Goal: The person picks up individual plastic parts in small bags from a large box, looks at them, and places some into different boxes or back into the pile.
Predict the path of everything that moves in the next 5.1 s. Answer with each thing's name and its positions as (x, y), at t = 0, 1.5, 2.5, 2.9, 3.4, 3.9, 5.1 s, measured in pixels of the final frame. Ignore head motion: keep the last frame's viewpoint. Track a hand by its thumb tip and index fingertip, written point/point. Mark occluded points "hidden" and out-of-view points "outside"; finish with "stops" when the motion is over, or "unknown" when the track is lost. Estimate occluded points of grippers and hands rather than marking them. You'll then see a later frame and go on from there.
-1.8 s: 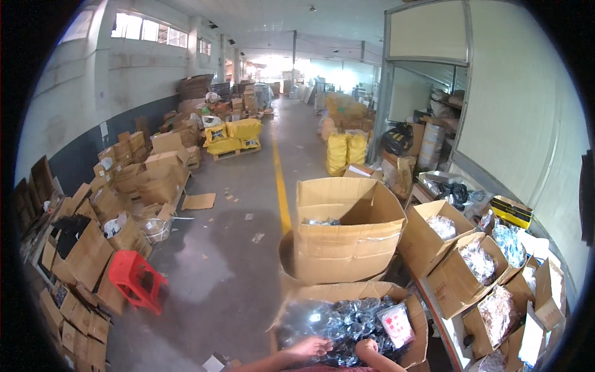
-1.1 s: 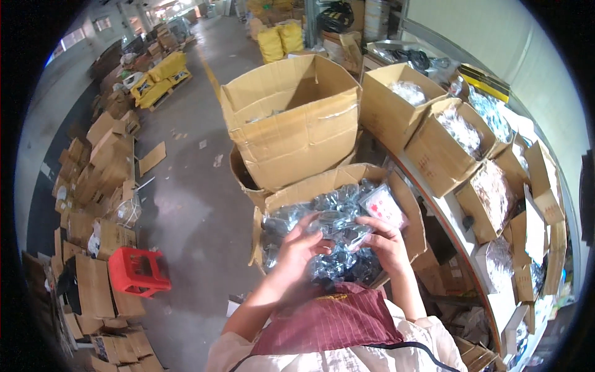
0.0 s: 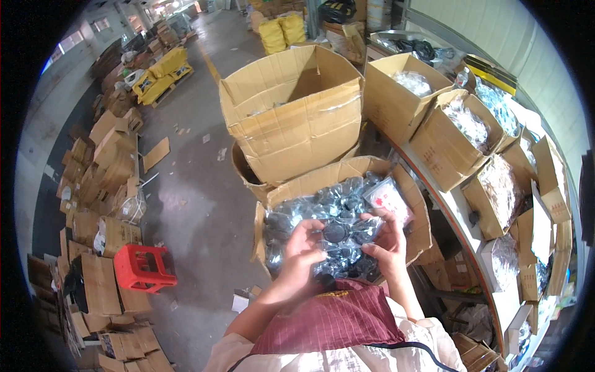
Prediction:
clear bag of black plastic parts: hidden (351, 231) (351, 241) (351, 244) (284, 64) hidden hidden
left hand: (327, 254)/(322, 227) (317, 236)/(323, 231) (330, 235)/(342, 229) (333, 237)/(347, 233) (286, 135)/(319, 125) (331, 234)/(340, 231) (324, 241)/(332, 239)
right hand: (365, 249)/(377, 212) (370, 230)/(365, 215) (363, 250)/(366, 224) (361, 248)/(366, 229) (364, 254)/(372, 239) (358, 249)/(370, 245) (352, 250)/(366, 245)

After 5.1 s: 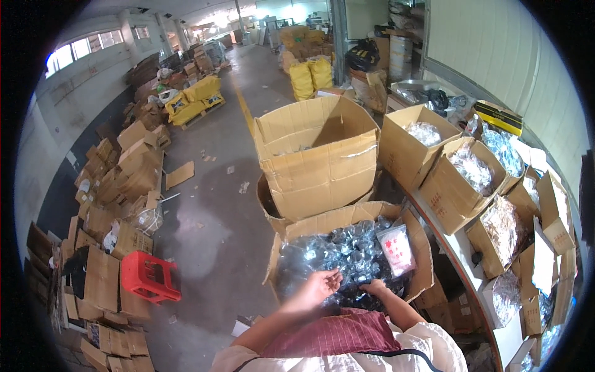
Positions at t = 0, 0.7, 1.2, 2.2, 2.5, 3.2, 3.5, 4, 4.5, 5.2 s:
clear bag of black plastic parts: hidden (350, 285) (356, 273) (357, 272) (340, 192) hidden hidden hidden hidden hidden
left hand: (334, 272)/(340, 272) (330, 271)/(334, 268) (350, 270)/(352, 265) (344, 265)/(351, 264) (318, 200)/(329, 196) (329, 259)/(336, 256) (335, 267)/(341, 264) (324, 271)/(329, 269) (334, 264)/(339, 258) (335, 261)/(340, 252)
right hand: (358, 288)/(372, 286) (360, 280)/(356, 281) (363, 286)/(369, 269) (361, 282)/(371, 264) (364, 266)/(367, 262) (367, 314)/(374, 310) (366, 309)/(370, 301) (363, 307)/(370, 300) (361, 260)/(372, 257) (382, 266)/(381, 251)

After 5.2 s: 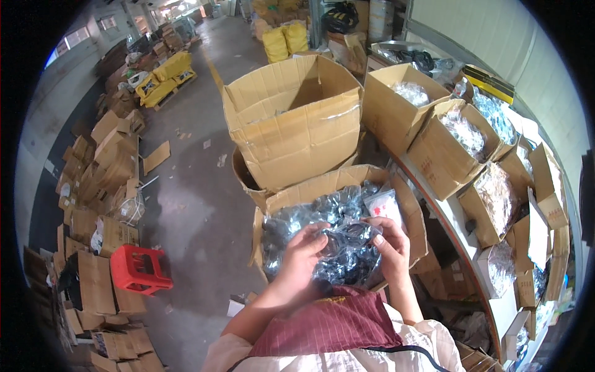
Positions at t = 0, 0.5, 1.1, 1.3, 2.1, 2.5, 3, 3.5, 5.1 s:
clear bag of black plastic parts: (350, 237) (344, 242) (285, 106) hidden hidden hidden hidden hidden hidden
clear bag of black plastic parts: hidden hidden hidden hidden hidden (325, 236) (339, 242) (339, 245) hidden
left hand: (322, 237)/(327, 226) (319, 228)/(330, 228) (332, 199)/(350, 199) (310, 240)/(320, 238) (305, 251)/(314, 248) (299, 230)/(306, 224) (312, 229)/(326, 221) (313, 232)/(325, 224) (281, 256)/(285, 253)
right hand: (375, 241)/(373, 224) (372, 238)/(372, 233) (342, 266)/(343, 251) (337, 268)/(342, 247) (324, 260)/(328, 252) (347, 252)/(334, 225) (358, 261)/(350, 227) (359, 238)/(355, 233) (341, 228)/(342, 220)

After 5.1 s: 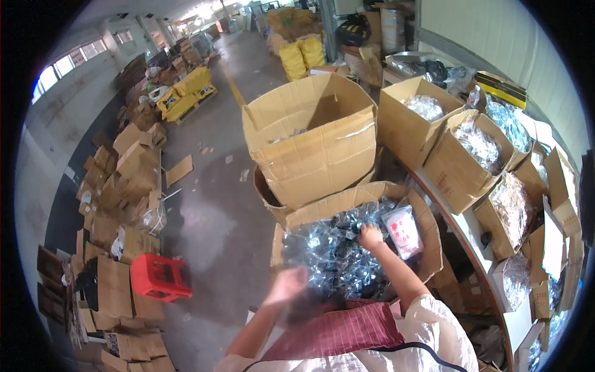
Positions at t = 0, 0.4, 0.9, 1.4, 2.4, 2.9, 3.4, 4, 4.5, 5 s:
clear bag of black plastic parts: hidden (350, 253) (354, 251) (358, 256) (360, 263) (361, 262) (356, 270) (345, 269) (349, 269) (337, 248)
left hand: (298, 270)/(302, 267) (310, 270)/(314, 267) (335, 249)/(342, 240) (337, 254)/(341, 241) (345, 262)/(347, 247) (348, 255)/(349, 252) (348, 261)/(348, 259) (337, 255)/(337, 254) (327, 249)/(329, 247) (315, 235)/(321, 229)
right hand: (358, 244)/(359, 236) (354, 262)/(355, 248) (371, 269)/(367, 243) (373, 273)/(380, 252) (380, 257)/(378, 261) (381, 252)/(382, 249) (354, 269)/(360, 259) (362, 275)/(365, 268) (381, 272)/(382, 268) (351, 272)/(350, 250)

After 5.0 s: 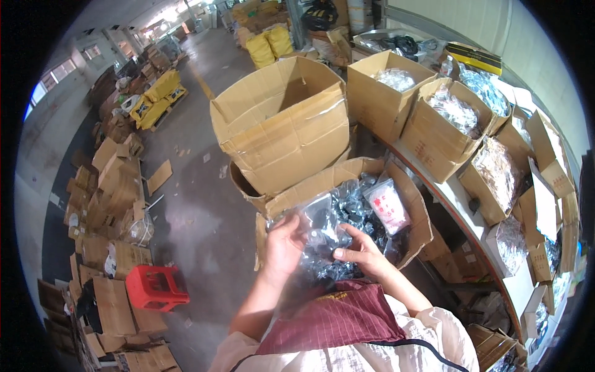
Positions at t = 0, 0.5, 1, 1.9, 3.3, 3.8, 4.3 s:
clear bag of black plastic parts: (321, 228) (339, 232) (334, 229) (339, 226) hidden hidden hidden
left hand: (296, 217)/(302, 211) (319, 226)/(333, 228) (333, 243)/(329, 220) (338, 247)/(334, 224) (314, 250)/(322, 246) (312, 245)/(315, 236) (317, 223)/(323, 207)
right hand: (338, 252)/(335, 229) (353, 232)/(344, 232) (359, 235)/(344, 225) (344, 253)/(345, 228) (370, 239)/(370, 227) (357, 219)/(355, 207) (357, 240)/(351, 207)

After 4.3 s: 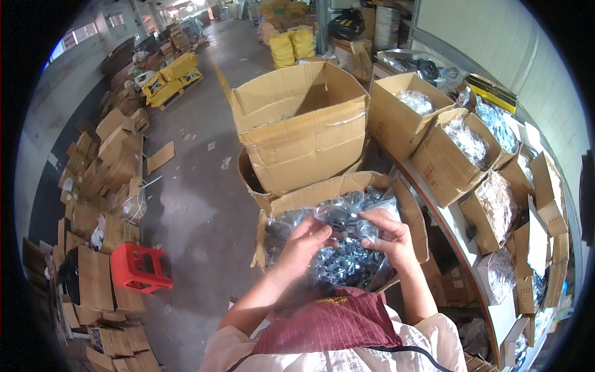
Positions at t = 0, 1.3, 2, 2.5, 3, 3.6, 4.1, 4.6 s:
clear bag of black plastic parts: (345, 223) (288, 77) hidden hidden hidden hidden hidden hidden
clear bag of black plastic parts: hidden hidden (342, 218) (349, 213) (344, 224) (337, 200) hidden hidden
left hand: (327, 228)/(333, 213) (293, 145)/(305, 125) (281, 242)/(286, 238) (328, 218)/(331, 202) (329, 221)/(333, 207) (309, 184)/(322, 183) (296, 226)/(306, 224) (289, 260)/(291, 256)
right hand: (363, 249)/(362, 217) (345, 234)/(353, 218) (348, 228)/(350, 221) (367, 234)/(367, 202) (369, 247)/(362, 219) (363, 223)/(358, 214) (342, 257)/(341, 232) (345, 252)/(345, 242)

